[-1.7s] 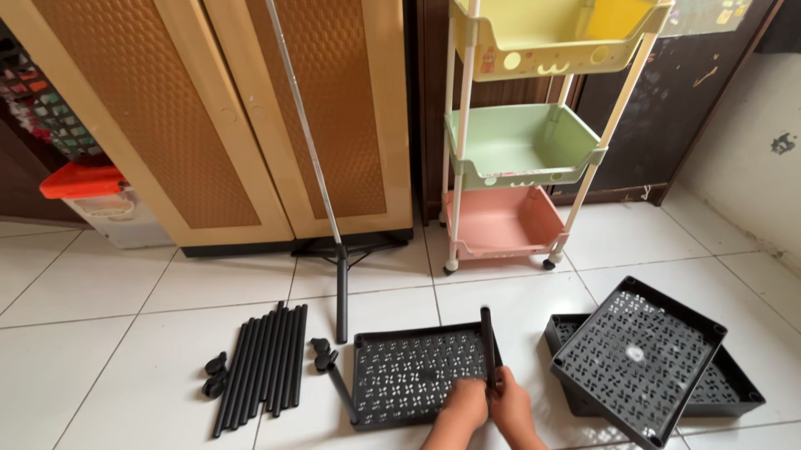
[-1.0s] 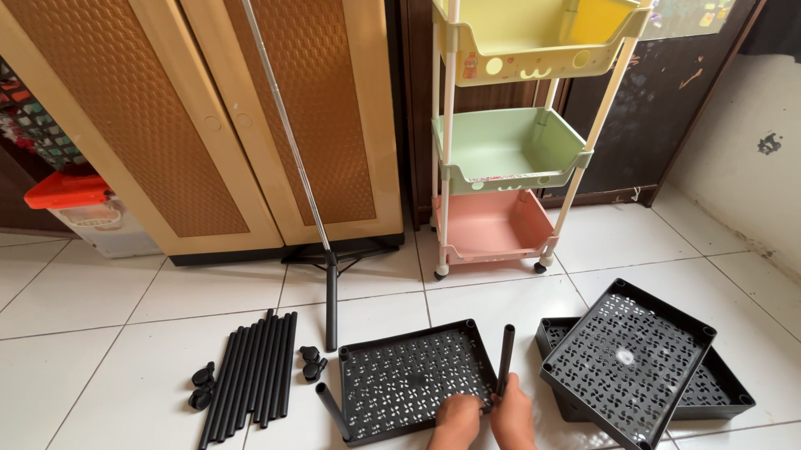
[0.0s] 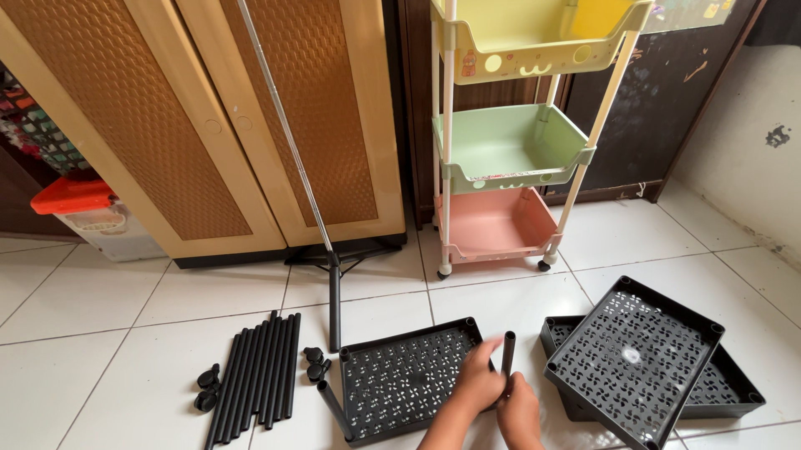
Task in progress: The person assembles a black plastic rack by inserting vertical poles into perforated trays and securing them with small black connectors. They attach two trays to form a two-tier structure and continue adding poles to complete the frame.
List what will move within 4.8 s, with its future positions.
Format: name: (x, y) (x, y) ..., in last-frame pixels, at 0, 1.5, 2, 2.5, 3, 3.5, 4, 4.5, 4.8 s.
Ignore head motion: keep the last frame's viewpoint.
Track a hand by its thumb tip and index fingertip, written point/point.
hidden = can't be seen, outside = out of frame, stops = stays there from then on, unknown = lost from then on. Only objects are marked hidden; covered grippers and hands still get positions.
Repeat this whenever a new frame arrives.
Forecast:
black perforated tray: (414, 379) (415, 373) (431, 355) (448, 343) (429, 356) (428, 353) stops
left hand: (499, 371)/(503, 336) (554, 327)/(562, 329) (546, 334)/(554, 344) (510, 352)/(519, 359) (393, 345)/(405, 348) (383, 336)/(393, 347) (380, 343)/(397, 348) (376, 343)/(385, 344) (376, 343)/(383, 347)
right hand: (505, 389)/(509, 386) (496, 381)/(504, 384) (496, 382)/(503, 379) (462, 401)/(457, 383) (455, 424)/(436, 410) (453, 422)/(438, 415) (451, 418)/(436, 411) (451, 418)/(432, 408) (447, 414)/(430, 405)

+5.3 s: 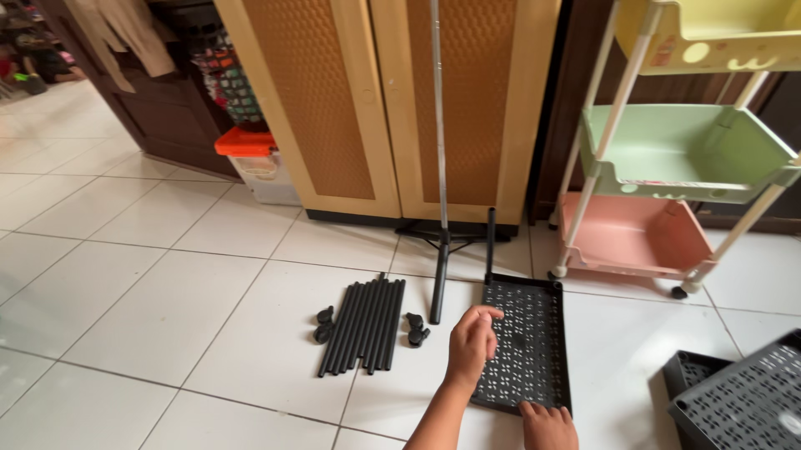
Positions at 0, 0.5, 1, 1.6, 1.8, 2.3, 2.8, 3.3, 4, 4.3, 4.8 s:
black perforated tray: (522, 344) (523, 342) (526, 343) (521, 346) (534, 360) (526, 351) (523, 345) (525, 346) (527, 345) stops
black plastic pole: hidden (477, 362) (477, 362) (477, 362) (477, 362) (477, 362) (477, 362) (477, 362) (477, 362) (471, 349) (461, 329)
black plastic pole: hidden (396, 314) (398, 312) (432, 235) (525, 226) (595, 326) (591, 366) (579, 372) (571, 384) (565, 379) (544, 388)
left hand: (486, 317)/(501, 321) (405, 354)/(400, 346) (401, 353)/(400, 341) (428, 303)/(422, 279) (516, 310)/(508, 289) (588, 393)/(579, 373) (574, 418)/(563, 398) (558, 418)/(558, 415) (581, 401)/(576, 400) (568, 401)/(562, 401) (544, 408)/(542, 407)
right hand: (531, 417)/(524, 404) (489, 385)/(488, 367) (484, 389)/(486, 374) (540, 394)/(544, 368) (586, 385)/(576, 370) (580, 406)/(585, 386) (579, 418)/(580, 410) (564, 414)/(572, 411) (576, 419)/(573, 412) (557, 420)/(559, 416) (537, 426)/(540, 421)

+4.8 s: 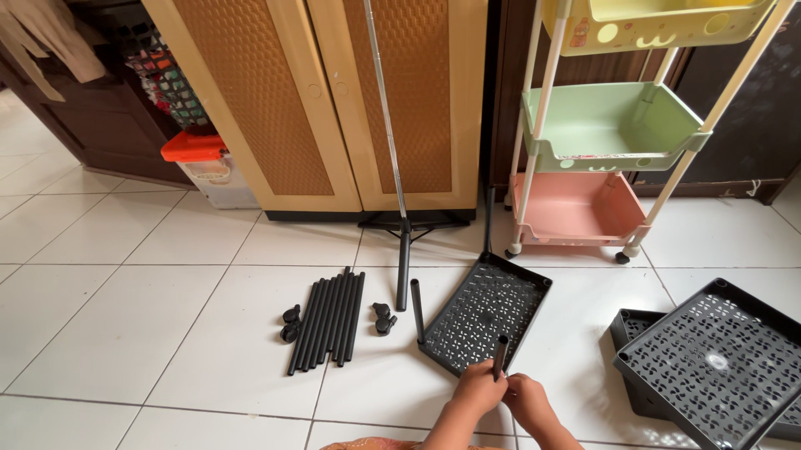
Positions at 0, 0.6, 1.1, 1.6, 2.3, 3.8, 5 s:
black perforated tray: (486, 315) (494, 314) (498, 316) (499, 321) (504, 324) (494, 338) (496, 335)
black plastic pole: (418, 311) (415, 292) (416, 287) (417, 282) (421, 280) (411, 270) (409, 271)
black plastic pole: (499, 357) (475, 349) (471, 345) (460, 347) (451, 342) (422, 323) hidden
left hand: (501, 376)/(500, 376) (481, 371)/(479, 370) (476, 363)/(474, 364) (466, 365)/(465, 367) (462, 363)/(460, 365) (439, 302)/(439, 304) (438, 288)/(437, 312)
right hand: (499, 394)/(501, 389) (492, 404)/(481, 368) (491, 411)/(480, 374) (484, 413)/(473, 375) (483, 411)/(468, 371) (468, 373)/(464, 342) (425, 344)/(428, 328)

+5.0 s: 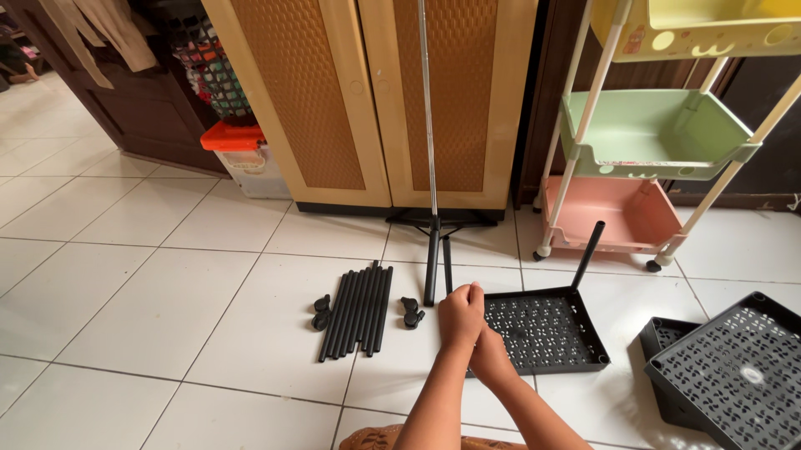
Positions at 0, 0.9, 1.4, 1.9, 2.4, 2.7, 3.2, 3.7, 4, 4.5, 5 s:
black perforated tray: (532, 331) (532, 331) (532, 331) (532, 331) (532, 331) (532, 331) (532, 328) (536, 315) (524, 322) (497, 318) (492, 312)
black plastic pole: (448, 266) (448, 266) (448, 266) (448, 266) (448, 266) (448, 266) (465, 248) (503, 222) (530, 227) (542, 232) (542, 232)
black plastic pole: hidden hidden hidden hidden hidden hidden hidden (458, 264) (465, 241) (467, 226) (467, 226)
left hand: (475, 282)/(473, 305) (477, 283)/(474, 307) (478, 283)/(474, 306) (478, 283)/(473, 308) (478, 283)/(475, 308) (483, 285)/(480, 291) (475, 280)/(460, 278) (458, 301)/(453, 287) (412, 343)/(411, 337) (385, 346)/(384, 343) (404, 345)/(395, 347)
right hand: (458, 337)/(461, 321) (458, 337)/(462, 324) (457, 336)/(462, 324) (457, 336)/(463, 322) (459, 337)/(463, 324) (462, 328)/(475, 307) (514, 362)/(522, 332) (562, 381)/(557, 376) (509, 385)/(509, 375) (452, 361)/(463, 353) (455, 365)/(449, 346)

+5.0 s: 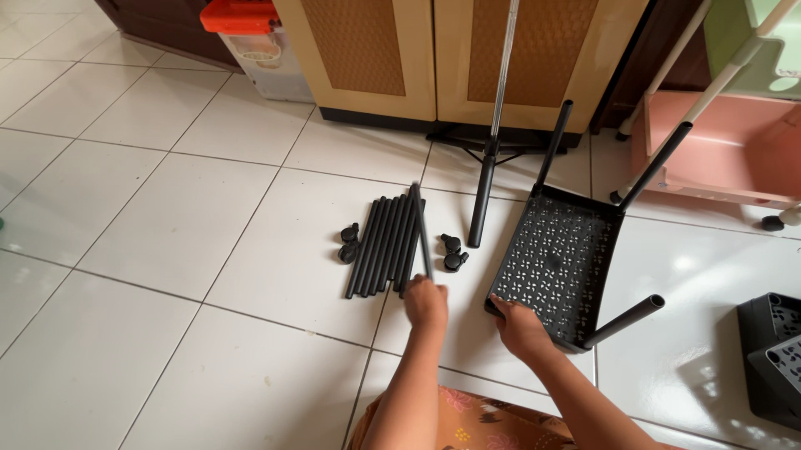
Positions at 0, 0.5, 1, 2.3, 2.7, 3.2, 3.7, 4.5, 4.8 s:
black perforated tray: (554, 262) (555, 263) (549, 263) (558, 274) (559, 275) (567, 286) stops
black plastic pole: (422, 233) (447, 255) (471, 248) (504, 310) (494, 313) hidden hidden hidden hidden
left hand: (438, 286)/(427, 287) (457, 302)/(448, 303) (488, 300)/(479, 293) (492, 319)/(488, 315) (495, 317)/(492, 314) (487, 294)/(492, 286) (558, 253)/(554, 252) (556, 250)/(541, 265) (554, 256)/(541, 266)
right hand: (498, 318)/(493, 295) (500, 317)/(493, 295) (500, 314)/(494, 309) (515, 247)/(505, 280) (495, 252)/(492, 285) (488, 259)/(493, 263) (649, 284)/(658, 294) (637, 262)/(642, 301) (630, 263)/(638, 301)

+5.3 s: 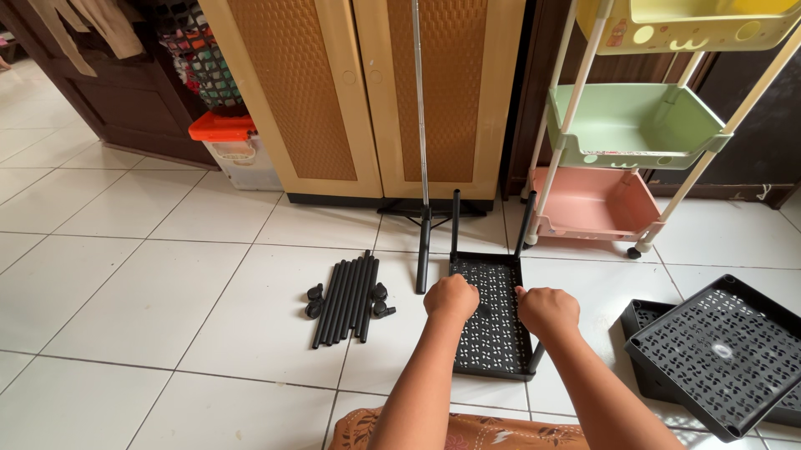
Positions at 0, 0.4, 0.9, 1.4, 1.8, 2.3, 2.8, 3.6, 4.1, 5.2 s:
black perforated tray: (721, 351) (721, 351) (721, 351) (721, 351) (721, 351) (721, 351) (721, 351) (721, 351) (710, 351) (532, 207)
left hand: (469, 287)/(463, 296) (469, 288)/(462, 294) (467, 288)/(461, 296) (467, 288)/(461, 296) (467, 287)/(462, 296) (467, 286)/(461, 294) (465, 283)/(461, 290) (624, 305)/(624, 301) (704, 377)/(707, 371) (475, 247)/(470, 259)
right hand: (520, 289)/(536, 316) (524, 296)/(537, 317) (542, 317)/(542, 317) (542, 319)/(544, 315) (542, 319)/(544, 317) (543, 320)/(546, 317) (542, 320)/(544, 318) (654, 343)/(691, 316) (704, 424)/(698, 409) (573, 308)/(573, 293)

